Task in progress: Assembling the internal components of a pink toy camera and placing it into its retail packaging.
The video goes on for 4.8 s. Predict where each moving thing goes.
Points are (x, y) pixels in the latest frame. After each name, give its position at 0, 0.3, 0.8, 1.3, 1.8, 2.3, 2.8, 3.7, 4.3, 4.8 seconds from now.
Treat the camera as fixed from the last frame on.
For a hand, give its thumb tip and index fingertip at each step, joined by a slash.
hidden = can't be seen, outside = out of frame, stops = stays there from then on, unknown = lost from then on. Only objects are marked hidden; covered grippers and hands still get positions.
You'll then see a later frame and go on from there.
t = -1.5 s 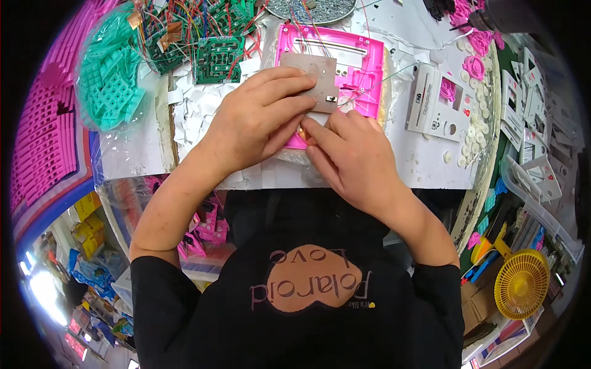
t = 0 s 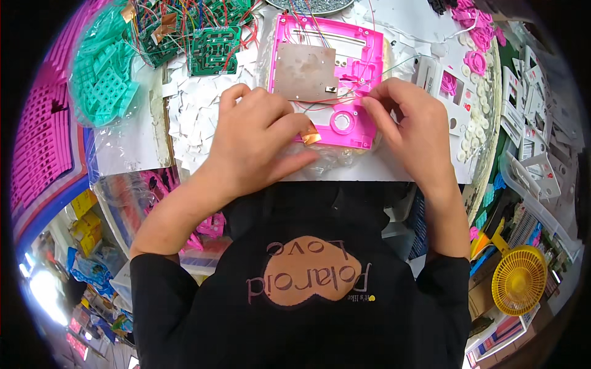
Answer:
small copper-colored wired tab: (310, 137) (301, 126) (286, 109) (287, 110) (287, 109) (287, 110) (297, 107) (284, 119) (286, 115) (287, 113)
left hand: (304, 147)/(306, 131) (296, 140)/(301, 130) (265, 112)/(273, 103) (282, 125)/(279, 116) (272, 127)/(270, 115) (278, 122)/(276, 115) (290, 119)/(290, 116) (293, 103)/(299, 93) (299, 104)/(302, 92) (209, 91)/(203, 74)
right hand: (367, 104)/(376, 101) (345, 120)/(336, 102) (301, 112)/(300, 100) (299, 111)/(303, 101) (302, 109)/(305, 102) (301, 109)/(304, 99) (312, 124)/(310, 104) (306, 128)/(304, 118) (309, 130)/(305, 120) (317, 134)/(295, 105)

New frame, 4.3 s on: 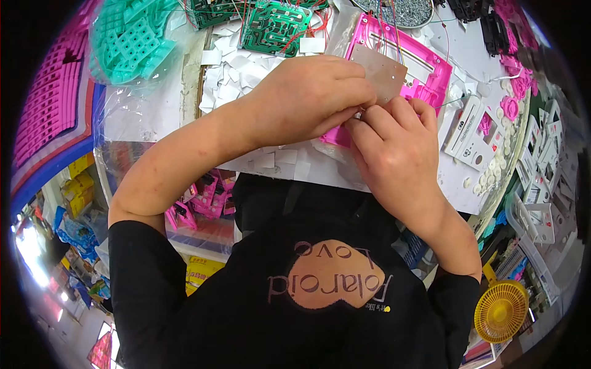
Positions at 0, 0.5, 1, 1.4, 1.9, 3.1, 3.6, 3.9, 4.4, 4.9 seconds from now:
left hand: (358, 110)/(368, 101) (272, 71)/(268, 50) (295, 110)/(300, 100) (367, 128)/(375, 122) (366, 126)/(385, 115) (364, 168)/(396, 161) (361, 171)/(393, 161) (365, 120)/(385, 106) (354, 59)/(362, 53) (377, 24)/(362, 7)
right hand: (359, 139)/(357, 128) (364, 144)/(352, 110) (352, 168)/(349, 125) (421, 163)/(427, 157) (426, 131)/(433, 126) (401, 170)/(406, 163) (408, 161)/(409, 160) (406, 65)/(413, 65) (401, 67)/(407, 63) (369, 129)/(366, 108)

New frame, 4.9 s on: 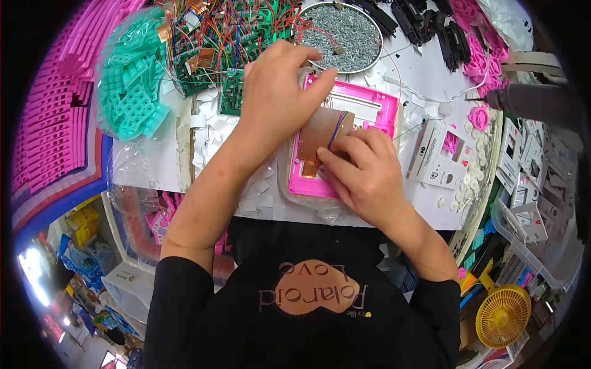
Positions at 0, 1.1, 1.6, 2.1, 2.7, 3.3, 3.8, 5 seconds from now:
left hand: (327, 76)/(314, 61) (328, 103)/(334, 95) (321, 66)/(311, 58) (339, 98)/(351, 91) (351, 122)/(351, 116) (351, 114)/(343, 111) (349, 113)/(343, 109) (366, 107)/(378, 94)
right hand: (330, 172)/(324, 154) (355, 84)/(352, 69) (372, 99)/(375, 95) (360, 139)/(361, 136) (368, 151)/(372, 147) (367, 131)/(372, 124) (363, 130)/(365, 122) (361, 152)/(359, 124)

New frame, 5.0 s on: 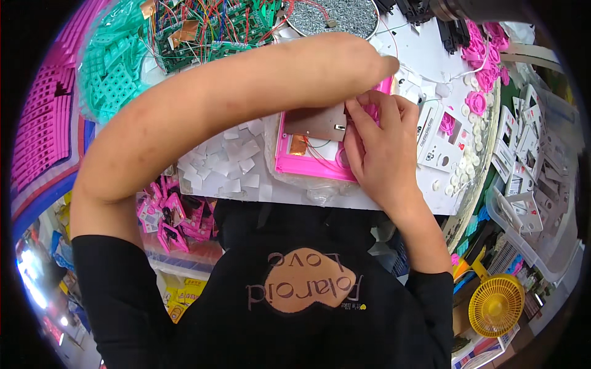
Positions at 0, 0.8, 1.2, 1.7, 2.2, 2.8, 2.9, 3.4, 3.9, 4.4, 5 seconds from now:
left hand: (360, 81)/(373, 69) (334, 96)/(347, 91) (332, 94)/(348, 87) (332, 89)/(348, 81) (333, 91)/(350, 80) (333, 92)/(348, 80) (333, 93)/(349, 82) (326, 93)/(338, 84) (290, 95)/(312, 81) (167, 50)/(165, 37) (243, 119)/(244, 108)
right hand: (353, 129)/(352, 99) (371, 119)/(367, 104) (362, 105)/(363, 96) (359, 104)/(361, 97) (365, 101)/(368, 93) (362, 109)/(363, 98) (366, 119)/(362, 101) (361, 131)/(358, 107) (371, 128)/(362, 108) (399, 126)/(393, 104) (411, 6)/outside

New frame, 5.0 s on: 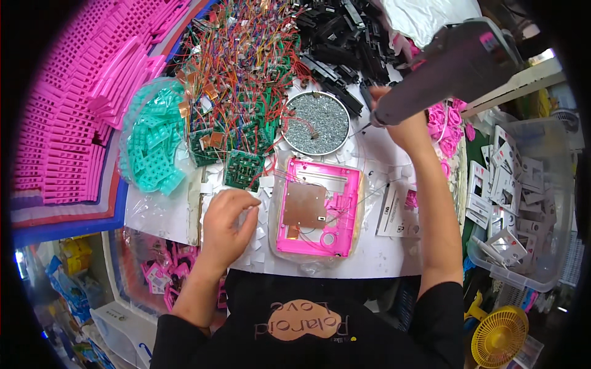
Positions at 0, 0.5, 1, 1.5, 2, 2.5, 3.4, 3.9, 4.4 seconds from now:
black plastic mechanism: hidden (358, 42) (395, 244) (338, 201) (317, 200) (310, 189) (319, 192) stops
left hand: (254, 210)/(255, 203) (242, 222)/(243, 215) (320, 255)/(325, 232) (294, 155)/(286, 148) (293, 184)/(297, 178) (297, 188)/(300, 177) (302, 190)/(306, 183) (309, 178)/(309, 173) (300, 189)/(304, 182)
right hand: (376, 104)/(376, 91) (364, 51)/(371, 29) (397, 258)/(420, 224) (339, 220)/(357, 186) (327, 212)/(336, 183) (316, 193)/(318, 182) (323, 212)/(322, 171) (336, 204)/(333, 174) (332, 204)/(326, 180)

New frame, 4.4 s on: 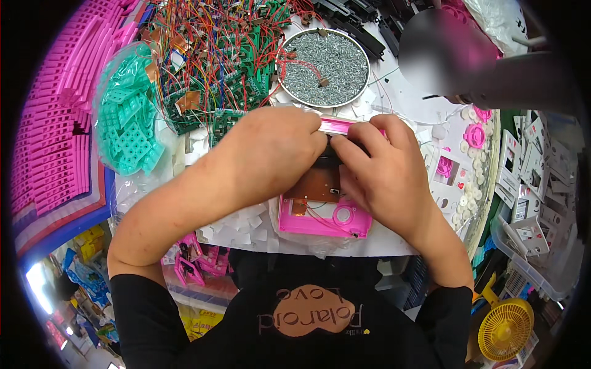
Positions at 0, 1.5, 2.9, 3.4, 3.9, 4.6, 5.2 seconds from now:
gray electric screwdriver: (517, 83) (517, 83) (517, 83) (517, 83) (520, 72) (497, 233) (506, 190)
left hand: (305, 153)/(311, 143) (317, 147)/(312, 136) (320, 132)/(318, 127) (326, 120)/(322, 113) (346, 67)/(335, 60) (330, 186)/(329, 180) (325, 168)/(319, 135)
right hand: (348, 171)/(340, 141) (349, 166)/(342, 133) (346, 172)/(342, 143) (349, 172)/(344, 138) (539, 89)/outside (479, 317)/(509, 207) (490, 222)/(488, 113)

